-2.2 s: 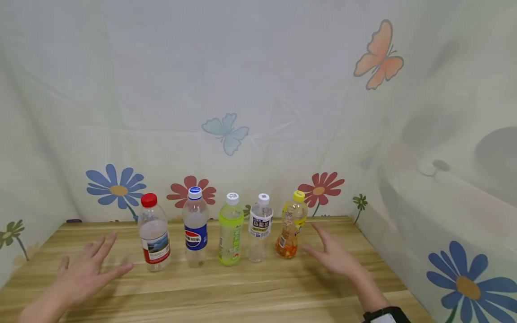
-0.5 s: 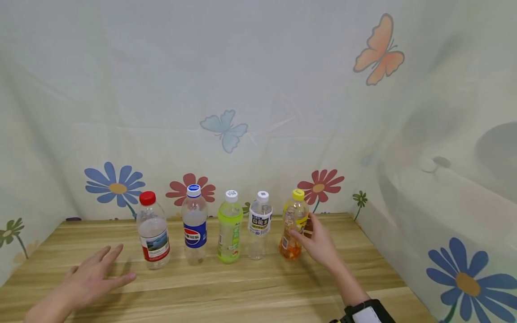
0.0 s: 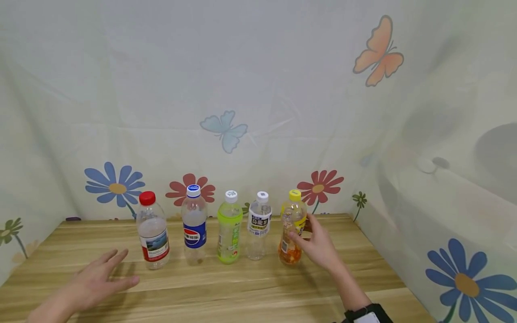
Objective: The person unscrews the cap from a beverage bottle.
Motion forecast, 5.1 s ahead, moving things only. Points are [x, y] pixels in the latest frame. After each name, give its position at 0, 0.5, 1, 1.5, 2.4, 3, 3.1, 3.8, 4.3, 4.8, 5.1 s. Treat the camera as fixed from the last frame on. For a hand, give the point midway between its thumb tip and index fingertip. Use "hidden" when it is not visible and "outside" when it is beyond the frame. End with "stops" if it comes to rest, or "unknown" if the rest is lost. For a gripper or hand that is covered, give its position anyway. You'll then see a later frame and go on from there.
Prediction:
yellow-labeled iced tea bottle: [292, 229] [289, 234] [282, 238] [271, 246] [257, 249] [248, 254] [246, 254] [236, 257] [231, 258] [226, 259] [224, 261]
yellow bottle cap: [295, 195] [293, 197] [286, 202] [277, 207] [262, 211] [253, 216] [251, 217] [245, 221] [248, 221] [245, 221] [243, 224]
left hand: [141, 259] [148, 265] [156, 265] [159, 267] [179, 270] [197, 265] [200, 263] [209, 260] [214, 260] [221, 259] [225, 259]
right hand: [297, 220] [292, 224] [284, 228] [274, 233] [260, 237] [251, 242] [249, 243] [241, 248] [238, 249] [233, 246] [231, 247]

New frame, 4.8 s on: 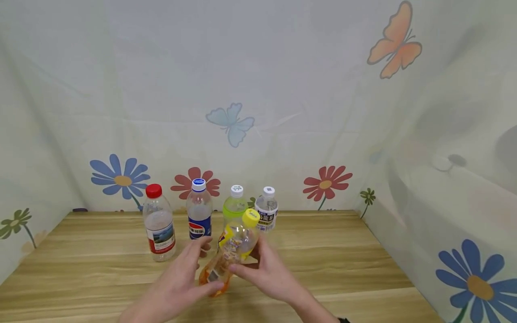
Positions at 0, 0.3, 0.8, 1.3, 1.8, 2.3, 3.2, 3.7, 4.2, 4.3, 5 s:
yellow-labeled iced tea bottle: [231, 256] [230, 258] [226, 260] [221, 268] [223, 269] [224, 271] [223, 260] stops
yellow bottle cap: [250, 217] [249, 220] [246, 222] [252, 234] [256, 241] [261, 245] [261, 239] stops
left hand: [226, 255] [230, 256] [229, 258] [228, 266] [227, 270] [227, 272] [224, 260] [225, 259] [227, 262] stops
right hand: [239, 243] [236, 244] [234, 248] [255, 232] [261, 233] [260, 242] [262, 238] stops

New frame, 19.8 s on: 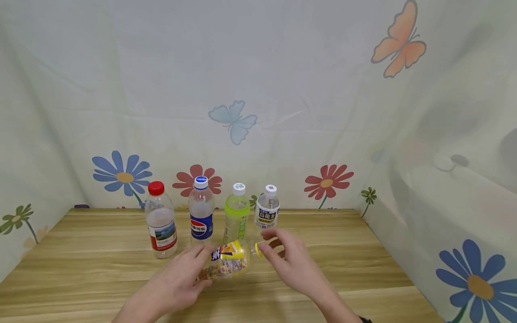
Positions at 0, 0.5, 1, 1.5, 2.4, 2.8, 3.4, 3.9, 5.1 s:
yellow-labeled iced tea bottle: [223, 261] [223, 262] [222, 261] [222, 261] [222, 261] [222, 261] [220, 259] [214, 253] [210, 237]
yellow bottle cap: [260, 249] [260, 250] [260, 249] [260, 250] [259, 248] [260, 247] [263, 245] [264, 245] [241, 269]
left hand: [221, 264] [221, 264] [221, 263] [220, 263] [220, 262] [220, 263] [218, 260] [215, 253] [213, 244]
right hand: [263, 239] [263, 243] [263, 246] [263, 247] [263, 241] [264, 244] [265, 243] [267, 245] [243, 269]

